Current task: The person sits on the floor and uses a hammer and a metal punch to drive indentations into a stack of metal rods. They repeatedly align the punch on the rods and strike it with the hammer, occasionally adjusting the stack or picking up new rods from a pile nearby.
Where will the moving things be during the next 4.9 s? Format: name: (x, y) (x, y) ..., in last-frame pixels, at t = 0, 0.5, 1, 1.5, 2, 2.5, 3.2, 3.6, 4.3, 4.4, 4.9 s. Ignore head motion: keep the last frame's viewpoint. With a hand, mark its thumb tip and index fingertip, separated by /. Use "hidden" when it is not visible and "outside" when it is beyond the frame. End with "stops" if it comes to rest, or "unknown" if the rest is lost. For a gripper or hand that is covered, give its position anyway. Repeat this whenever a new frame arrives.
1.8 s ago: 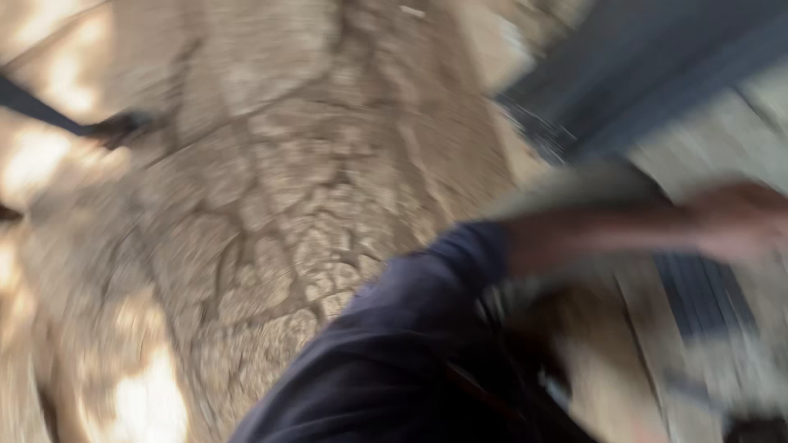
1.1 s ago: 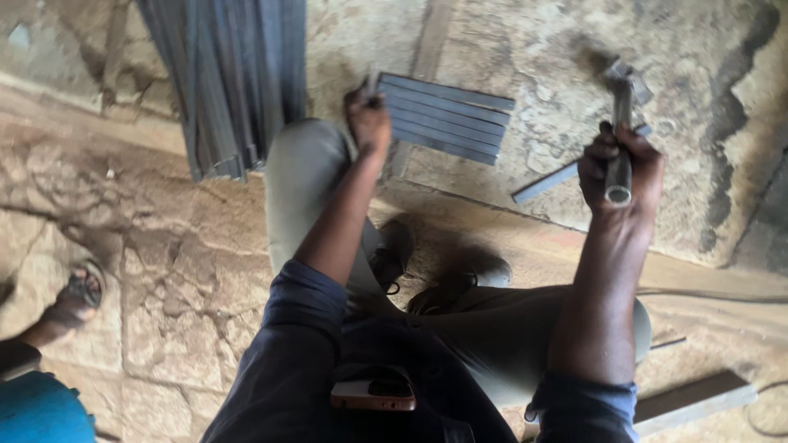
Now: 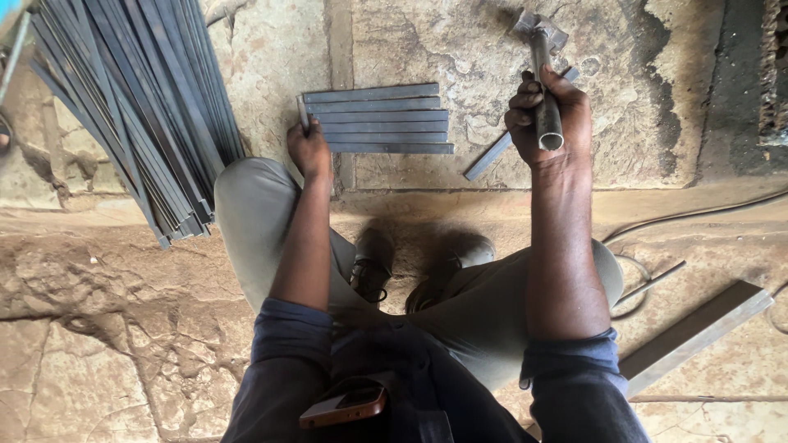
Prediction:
steel hammer with pipe handle: (543, 80) (544, 79) (544, 82) (546, 81) (518, 113) (512, 122) (513, 120) (517, 116) (590, 136) (617, 154) (558, 113)
pointed metal punch: (303, 114) (330, 114) (360, 113) (392, 112) (400, 96) (394, 104) (401, 100) (414, 95) (453, 95) (450, 99) (447, 101)
left hand: (313, 118)/(315, 123) (386, 161)/(391, 138) (392, 161)/(399, 142) (400, 129)/(398, 122) (413, 97)/(403, 89) (405, 104)/(398, 97) (414, 101)/(402, 94) (430, 101)/(423, 93) (460, 98)/(461, 93) (462, 101)/(463, 95) (454, 99)/(452, 93)
right hand: (549, 71)/(532, 73) (547, 74)/(532, 75) (550, 73)/(533, 75) (547, 77)/(536, 81) (534, 96)/(519, 98) (521, 108)/(509, 111) (522, 101)/(510, 107) (531, 100)/(504, 109) (591, 151)/(563, 157) (625, 173)/(585, 172) (531, 121)/(553, 114)

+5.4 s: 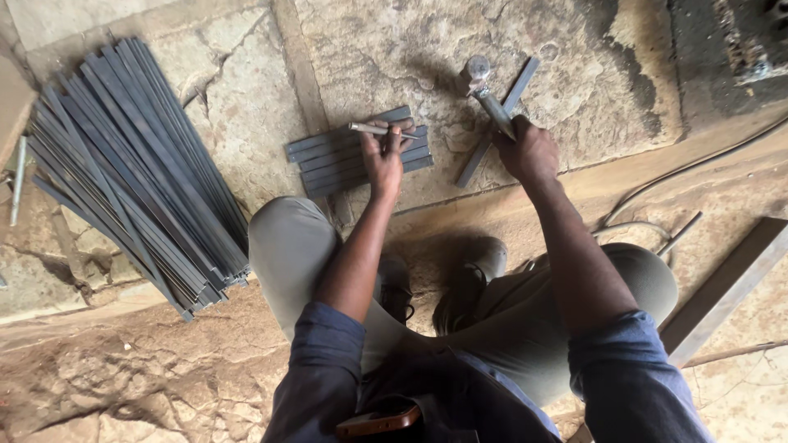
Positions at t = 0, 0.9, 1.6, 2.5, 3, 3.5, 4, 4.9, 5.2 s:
steel hammer with pipe handle: (507, 126) (506, 128) (506, 131) (530, 132) (539, 136) (536, 132) (536, 135) (574, 103) (587, 156)
pointed metal punch: (383, 130) (386, 136) (413, 131) (430, 155) (392, 140) (391, 139) (394, 141) (438, 138) (448, 135)
left hand: (395, 127)/(387, 125) (397, 133)/(388, 129) (425, 131)/(420, 130) (434, 143)/(434, 133) (407, 137)/(393, 127) (407, 135)/(393, 133) (409, 137)/(397, 134) (446, 140)/(441, 142) (454, 144)/(452, 138)
right hand: (493, 133)/(511, 131) (492, 136)/(509, 131) (490, 132)/(503, 149) (511, 142)/(531, 138) (516, 143)/(533, 132) (516, 141)/(532, 132) (519, 142)/(532, 134) (550, 103)/(555, 119) (578, 152)/(566, 140)

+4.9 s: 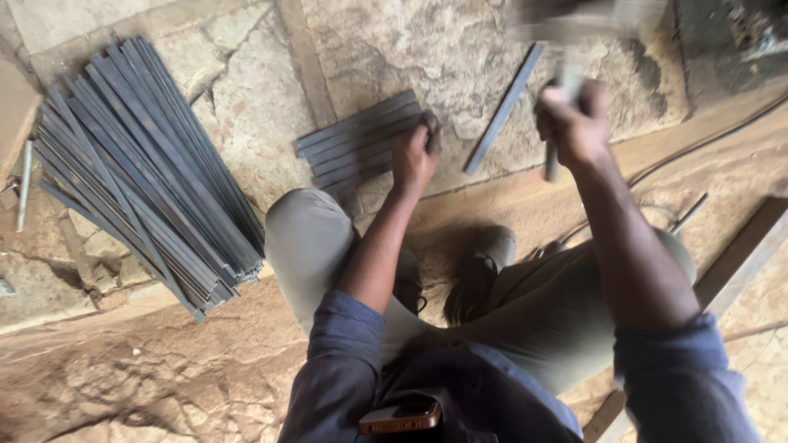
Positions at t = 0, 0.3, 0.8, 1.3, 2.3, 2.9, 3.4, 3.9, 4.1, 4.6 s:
steel hammer with pipe handle: (564, 84) (578, 136) (537, 130) (535, 132) (534, 131) (539, 128) (678, 172) (528, 117) (535, 122) (536, 131)
pointed metal punch: (432, 128) (442, 124) (385, 132) (395, 146) (396, 146) (422, 138) (441, 137) (354, 138) (351, 152) (421, 198)
left hand: (440, 130)/(436, 132) (448, 133)/(446, 127) (397, 128)/(394, 128) (406, 141)/(400, 138) (407, 140)/(400, 139) (432, 139)/(428, 138) (438, 141)/(443, 132) (372, 130)/(367, 127) (367, 146)/(360, 143) (434, 199)/(420, 192)
right hand: (540, 86)/(546, 101) (568, 130)/(557, 120) (509, 128)/(524, 120) (507, 130)/(525, 124) (511, 130)/(525, 125) (509, 129)/(523, 119) (613, 141)/(598, 138) (515, 115)/(525, 98) (519, 115)/(522, 97) (510, 119)/(518, 111)

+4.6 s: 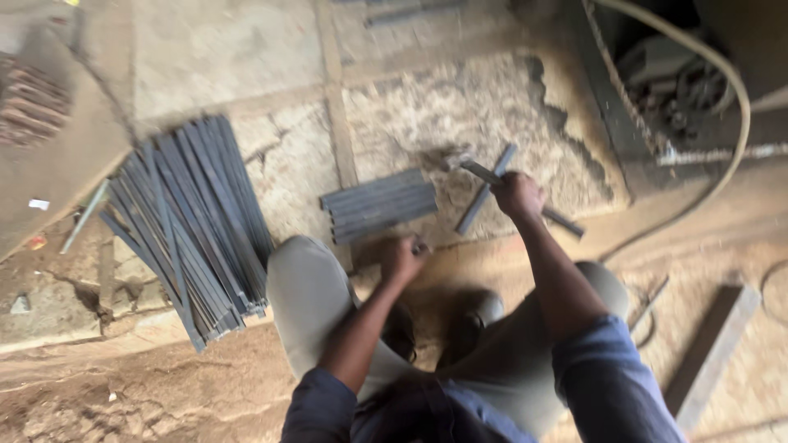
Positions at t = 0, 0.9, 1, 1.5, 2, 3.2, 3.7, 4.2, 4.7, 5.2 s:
steel hammer with pipe handle: (512, 192) (572, 173) (575, 170) (541, 171) (521, 198) (536, 200) stops
pointed metal punch: (420, 249) (449, 212) (445, 208) (394, 211) (312, 251) (389, 295) (448, 216) (473, 199) (459, 218) (459, 218)
single short flat metal rod: (485, 190) (474, 188) (472, 186) (434, 200) (380, 213) (372, 222) stops
left hand: (432, 249)/(419, 244) (447, 228)/(442, 233) (441, 227)/(435, 232) (392, 220)/(387, 223) (331, 226)/(326, 225) (413, 240)/(416, 232) (400, 235)/(387, 218) (401, 234)/(386, 218) (401, 234)/(386, 219) (377, 211)/(358, 200)
right hand: (492, 188)/(498, 183) (588, 154)/(580, 160) (592, 151)/(585, 157) (551, 140)/(541, 137) (510, 188)/(517, 186) (421, 234)/(415, 230) (477, 171)/(474, 158) (480, 181)/(493, 170) (473, 184)/(495, 161) (423, 400)/(413, 397)

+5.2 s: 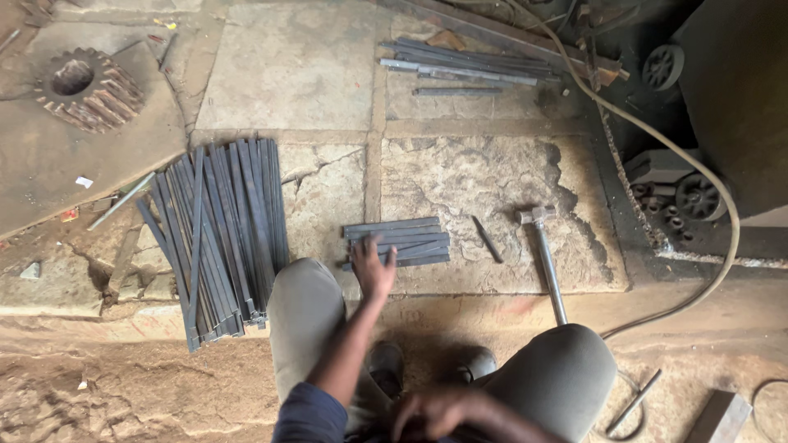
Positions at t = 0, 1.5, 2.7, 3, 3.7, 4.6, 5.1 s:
single short flat metal rod: (399, 252) (399, 252) (399, 252) (399, 252) (394, 247) (406, 227) (412, 216)
left hand: (394, 246)/(379, 233) (361, 223)/(343, 208) (363, 225)/(344, 212) (364, 222)/(344, 210) (389, 277)/(386, 233) (396, 262)/(400, 232) (405, 238)/(412, 214)
right hand: (411, 440)/(399, 438) outside outside outside (418, 323)/(416, 315) (418, 333)/(417, 313) (430, 287)/(429, 267)

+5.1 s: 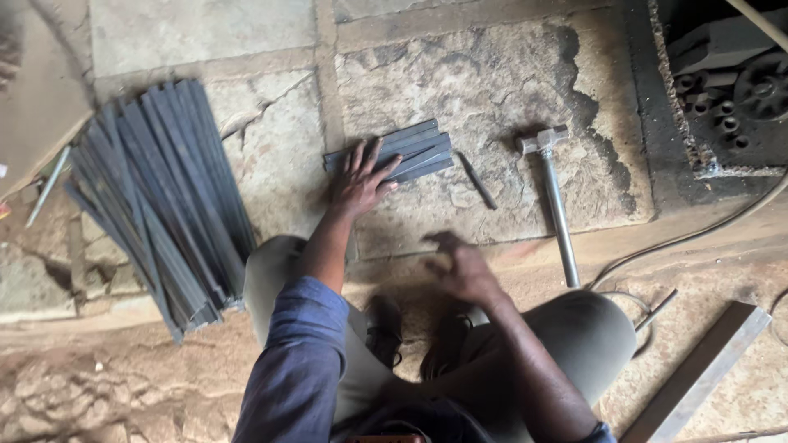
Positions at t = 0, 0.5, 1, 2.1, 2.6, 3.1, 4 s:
stack of short flat metal rods: (389, 155) (413, 161) (422, 49) (422, 49) hidden hidden hidden
single short flat metal rod: (399, 164) (427, 128) hidden hidden hidden hidden hidden
left hand: (395, 187)/(400, 157) (415, 161)/(428, 130) (461, 63)/(440, 28) outside/(378, 423) outside outside/(383, 437) outside
right hand: (425, 265)/(423, 238) (450, 208)/(479, 186) (443, 221)/(472, 199) (450, 240)/(475, 219) (464, 211)/(500, 190) (461, 205)/(498, 185) (469, 196)/(504, 178)

